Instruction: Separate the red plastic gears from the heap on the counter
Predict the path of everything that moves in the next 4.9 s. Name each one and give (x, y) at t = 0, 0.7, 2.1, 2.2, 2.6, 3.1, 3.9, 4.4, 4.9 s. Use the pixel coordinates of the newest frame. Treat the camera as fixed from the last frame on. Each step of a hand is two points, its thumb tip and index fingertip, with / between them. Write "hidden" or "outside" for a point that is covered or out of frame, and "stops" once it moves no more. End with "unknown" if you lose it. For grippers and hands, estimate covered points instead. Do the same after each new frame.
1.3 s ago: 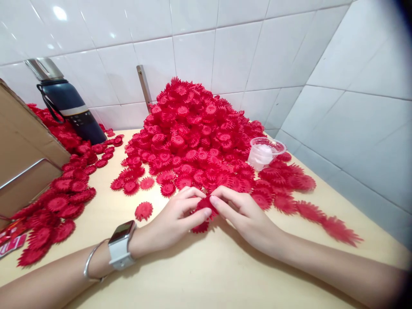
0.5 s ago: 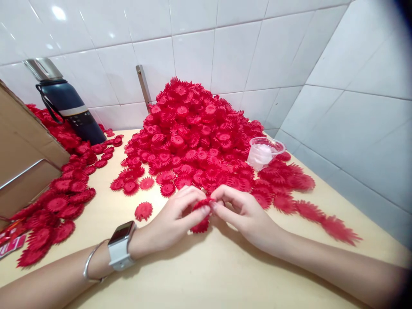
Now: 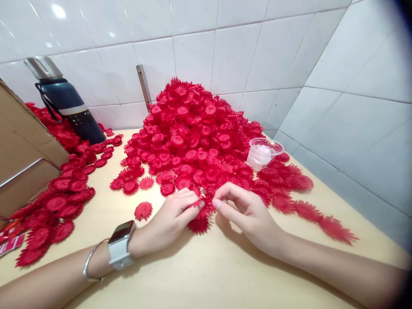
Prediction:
red plastic gear: (200, 223) (200, 223) (200, 223) (200, 223) (206, 226) (208, 215) (203, 182) (199, 195) (209, 197)
red plastic gear: (207, 205) (204, 208) (206, 206) (206, 201) (195, 206) (182, 212) stops
left hand: (203, 202)/(191, 219) (204, 203)/(186, 219) (205, 212)/(197, 234) (198, 201)/(192, 223) (187, 183)/(177, 160) (191, 186)/(196, 177) (192, 188)/(197, 183) (202, 201)/(204, 197) (202, 205)/(207, 202)
right hand: (213, 203)/(217, 209) (211, 205)/(215, 213) (213, 206)/(215, 212) (222, 191)/(225, 196) (210, 210)/(214, 210) (212, 205)/(212, 212) (215, 193)/(208, 192) (212, 199)/(214, 205) (213, 198)/(210, 206)

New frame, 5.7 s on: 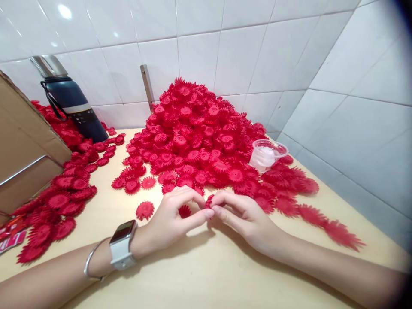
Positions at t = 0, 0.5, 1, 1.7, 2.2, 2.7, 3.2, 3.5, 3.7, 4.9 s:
red plastic gear: (210, 203) (212, 206) (214, 206) (213, 204) (210, 217) (221, 203) (223, 201) (215, 219) (210, 217) (210, 217)
red plastic gear: hidden hidden hidden hidden hidden (186, 182) (214, 214) (204, 191) (213, 201) (212, 199)
left hand: (211, 210)/(207, 214) (214, 215)/(207, 222) (212, 215)/(211, 220) (212, 214)/(211, 218) (204, 215)/(203, 227) (177, 182)/(176, 192) (201, 208)/(202, 220) (195, 192)/(196, 202) (203, 202)/(206, 208) (206, 206)/(211, 211)
right hand: (211, 209)/(212, 218) (214, 206)/(221, 224) (214, 200)/(217, 215) (212, 198)/(214, 212) (213, 221)/(220, 222) (223, 210)/(232, 215) (226, 206)/(235, 213) (220, 211)/(243, 227) (220, 210)/(232, 226) (218, 204)/(217, 208)

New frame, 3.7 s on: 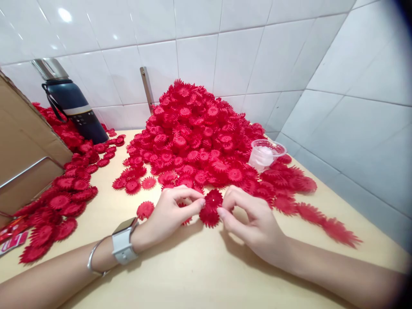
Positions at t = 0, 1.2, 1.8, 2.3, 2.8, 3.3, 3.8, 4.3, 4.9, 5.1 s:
red plastic gear: (213, 200) (212, 198) (212, 201) (212, 202) (209, 199) (211, 202) (202, 182) (188, 176) (200, 189) (201, 191)
red plastic gear: hidden hidden hidden hidden hidden hidden (212, 194) (217, 191) (214, 204) (215, 204)
left hand: (203, 201)/(206, 207) (206, 205)/(211, 210) (209, 208)/(210, 213) (209, 207)/(210, 213) (207, 200)/(207, 207) (208, 203)/(209, 212) (200, 191)/(200, 199) (184, 178)/(185, 181) (199, 193)/(199, 186) (200, 193)/(199, 185)
right hand: (220, 209)/(232, 224) (217, 203)/(217, 207) (213, 207)/(214, 212) (211, 208)/(216, 212) (212, 201)/(216, 208) (211, 204)/(215, 211) (217, 193)/(222, 202) (221, 196)/(225, 200) (219, 208)/(225, 212) (220, 208)/(225, 210)

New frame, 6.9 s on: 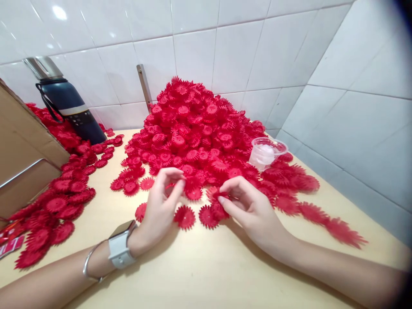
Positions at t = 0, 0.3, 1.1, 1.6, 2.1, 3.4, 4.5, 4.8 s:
red plastic gear: (220, 206) (213, 195) (211, 200) (210, 198) (211, 203) (213, 199) (216, 194) (231, 170)
left hand: (184, 183)/(186, 178) (194, 195)/(203, 185) (201, 200)/(203, 204) (204, 204)/(206, 216) (205, 205)/(204, 211) (204, 203)/(209, 208) (183, 184)/(182, 195) (190, 185)/(190, 193)
right hand: (220, 197)/(221, 195) (215, 198)/(222, 192) (215, 206)/(223, 207) (219, 206)/(215, 208) (212, 203)/(225, 221) (210, 208)/(211, 214) (222, 204)/(229, 210) (230, 180)/(236, 188)

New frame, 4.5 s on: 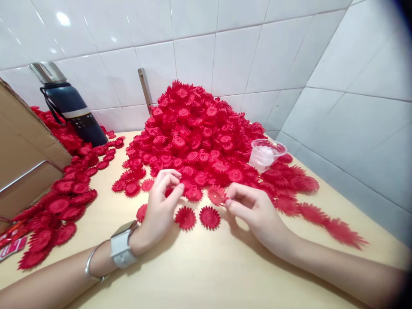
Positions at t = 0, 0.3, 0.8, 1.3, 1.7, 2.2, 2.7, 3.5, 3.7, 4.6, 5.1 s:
red plastic gear: (209, 218) (209, 218) (209, 218) (209, 218) (209, 218) (209, 218) (209, 218) (209, 218) (209, 218) (211, 214) (212, 200)
red plastic gear: (192, 192) (196, 188) (209, 194) (213, 199) (213, 203) (214, 206) (214, 206) (212, 208) (189, 185) (193, 192) hidden
red plastic gear: (217, 195) (231, 171) hidden hidden hidden hidden hidden hidden hidden hidden hidden
left hand: (184, 185)/(183, 195) (191, 186)/(191, 194) (201, 197)/(206, 203) (208, 207)/(217, 210) (208, 206)/(214, 210) (208, 208)/(212, 216) (208, 208)/(212, 216) (204, 202)/(207, 212) (182, 181)/(184, 185) (191, 187)/(194, 179) (206, 207)/(211, 207)
right hand: (223, 205)/(229, 211) (231, 181)/(236, 189) (213, 211)/(215, 215) (214, 206)/(215, 212) (215, 212)/(219, 219) (214, 212)/(217, 221) (214, 213)/(217, 221) (214, 212)/(219, 219) (218, 209)/(226, 214) (215, 221)/(214, 229) (217, 211)/(213, 216)

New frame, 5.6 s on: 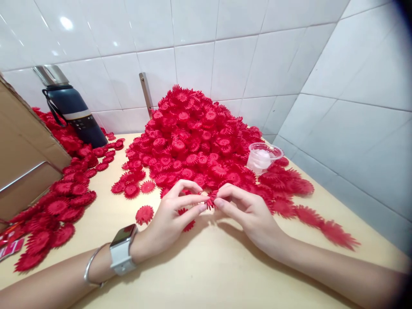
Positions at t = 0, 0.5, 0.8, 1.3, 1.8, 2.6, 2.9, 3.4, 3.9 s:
red plastic gear: (211, 200) (211, 200) (211, 200) (211, 200) (212, 214) (216, 195) (223, 185) (217, 194) (211, 203)
red plastic gear: hidden hidden hidden hidden hidden (197, 195) (200, 197) (193, 194) (202, 203)
left hand: (204, 206)/(214, 203) (204, 207)/(214, 205) (204, 208)/(213, 205) (207, 212)/(212, 209) (203, 210)/(206, 222) (185, 194)/(183, 206) (188, 196)/(185, 210) (182, 192)/(192, 198) (203, 206)/(204, 221)
right hand: (215, 200)/(215, 206) (215, 201)/(216, 207) (216, 201)/(215, 207) (216, 204)/(214, 209) (214, 211)/(213, 219) (229, 192)/(231, 198) (231, 187)/(231, 192) (223, 193)/(222, 198) (214, 209)/(213, 205)

